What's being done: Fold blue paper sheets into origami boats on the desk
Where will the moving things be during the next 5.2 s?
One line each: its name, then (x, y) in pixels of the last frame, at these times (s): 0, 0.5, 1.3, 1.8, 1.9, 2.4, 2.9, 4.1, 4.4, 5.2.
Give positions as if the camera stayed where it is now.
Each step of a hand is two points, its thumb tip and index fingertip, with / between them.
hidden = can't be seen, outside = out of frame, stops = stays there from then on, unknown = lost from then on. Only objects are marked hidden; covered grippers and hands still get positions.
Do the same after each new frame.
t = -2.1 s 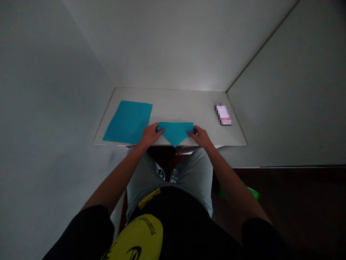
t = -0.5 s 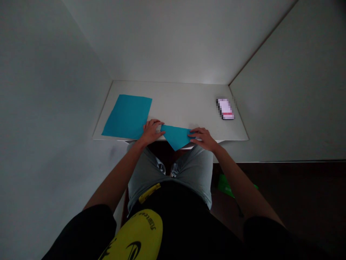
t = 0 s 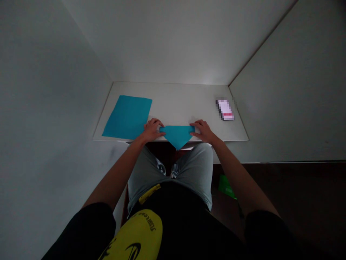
blue origami paper: (178, 135) (178, 135) (176, 133) (180, 137) (180, 140) (180, 122) (179, 123) (180, 121) (180, 122) (177, 119)
left hand: (164, 133)/(163, 127) (164, 134)/(164, 125) (167, 137)/(170, 129) (168, 141)/(170, 134) (167, 140)/(169, 138) (166, 127)/(166, 125) (168, 130)/(167, 128) (175, 128)/(170, 123) (179, 129)/(172, 121) (177, 124)/(177, 115)
right hand: (190, 133)/(189, 125) (190, 133)/(190, 125) (173, 138)/(171, 128) (186, 145)/(188, 131) (188, 145)/(188, 135) (193, 125)/(195, 124) (190, 129)/(191, 125) (193, 124)/(193, 123) (193, 122)/(193, 121) (182, 117)/(178, 114)

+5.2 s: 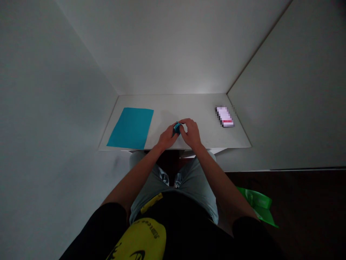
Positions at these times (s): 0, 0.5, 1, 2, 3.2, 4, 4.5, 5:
blue origami paper: (177, 128) (181, 126) (180, 134) (178, 138) (179, 134) (180, 135) (178, 130) (178, 133)
left hand: (178, 132)/(177, 124) (177, 129)/(180, 122) (173, 130)/(175, 126) (170, 135)/(171, 131) (172, 133)/(173, 131) (175, 137)/(176, 135) (180, 140)/(177, 135) (178, 139)/(176, 129)
right hand: (181, 126)/(178, 124) (181, 130)/(182, 118) (188, 131)/(184, 125) (185, 135)/(186, 134) (187, 135)/(185, 133) (184, 130)/(187, 125) (176, 136)/(178, 129) (178, 136)/(178, 129)

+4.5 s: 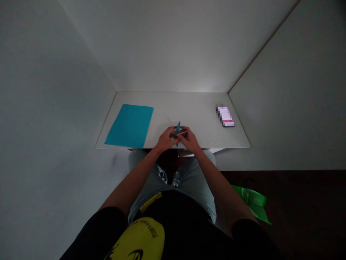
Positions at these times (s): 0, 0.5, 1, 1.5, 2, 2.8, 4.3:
left hand: (180, 139)/(177, 134) (179, 138)/(176, 127) (178, 137)/(178, 127) (174, 134)/(177, 125) (176, 136)/(174, 128) (169, 124)/(167, 129) (164, 122)/(164, 127)
right hand: (177, 135)/(179, 128) (178, 135)/(179, 128) (177, 135)/(178, 125) (182, 133)/(179, 127) (181, 133)/(181, 130) (190, 126)/(189, 129) (192, 126)/(185, 132)

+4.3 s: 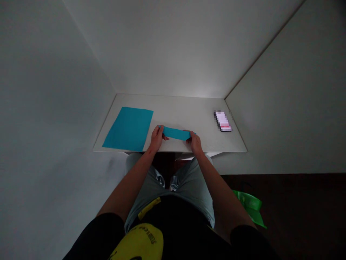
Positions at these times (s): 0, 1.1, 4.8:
blue origami paper: (177, 134) (205, 106) (204, 104)
left hand: (164, 125)/(163, 130) (165, 127)/(168, 129) (135, 149)/(132, 136)
right hand: (191, 130)/(184, 136) (204, 117)/(202, 114) (196, 134)/(194, 126)

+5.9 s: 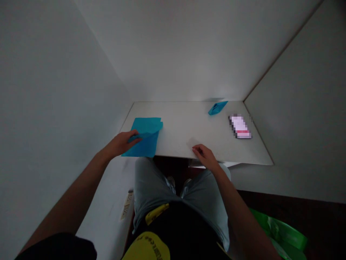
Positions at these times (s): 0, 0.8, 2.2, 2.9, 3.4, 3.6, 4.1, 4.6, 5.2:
blue origami paper: (146, 131) (179, 139) (187, 140) (183, 140) (185, 141) (185, 141) (187, 143) (187, 146) (186, 147)
left hand: (140, 139)/(138, 139) (183, 120)/(181, 119) (180, 144)/(179, 134) (179, 139)/(172, 130) (179, 145)/(183, 139) (182, 147)/(186, 139) (189, 153)/(187, 138) (184, 156)/(187, 144) (182, 150)/(187, 147)
right hand: (193, 150)/(193, 150) (189, 136)/(191, 129) (196, 140)/(202, 127) (191, 144)/(188, 141) (190, 144)/(187, 138) (190, 144)/(187, 137) (191, 145)/(187, 141) (190, 155)/(188, 147) (191, 150)/(186, 145)

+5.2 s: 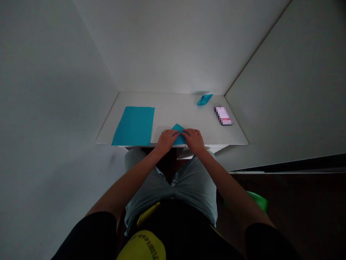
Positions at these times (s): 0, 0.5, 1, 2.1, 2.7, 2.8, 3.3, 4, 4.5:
blue origami paper: (179, 135) (178, 137) (179, 132) (179, 142) (179, 142) (179, 144) (176, 144) (180, 137) (180, 134)
left hand: (176, 138)/(180, 135) (168, 146)/(174, 136) (168, 128)/(167, 127) (167, 139)/(169, 138) (167, 139)/(167, 134) (167, 139)/(168, 136) (168, 148)/(173, 141) (170, 138)/(171, 138) (170, 136)/(170, 136)
right hand: (184, 137)/(179, 133) (186, 146)/(183, 135) (192, 129)/(194, 130) (191, 140)/(188, 139) (190, 139)/(191, 135) (191, 139)/(191, 138) (179, 155)/(173, 139) (207, 134)/(206, 127) (218, 115)/(223, 112)

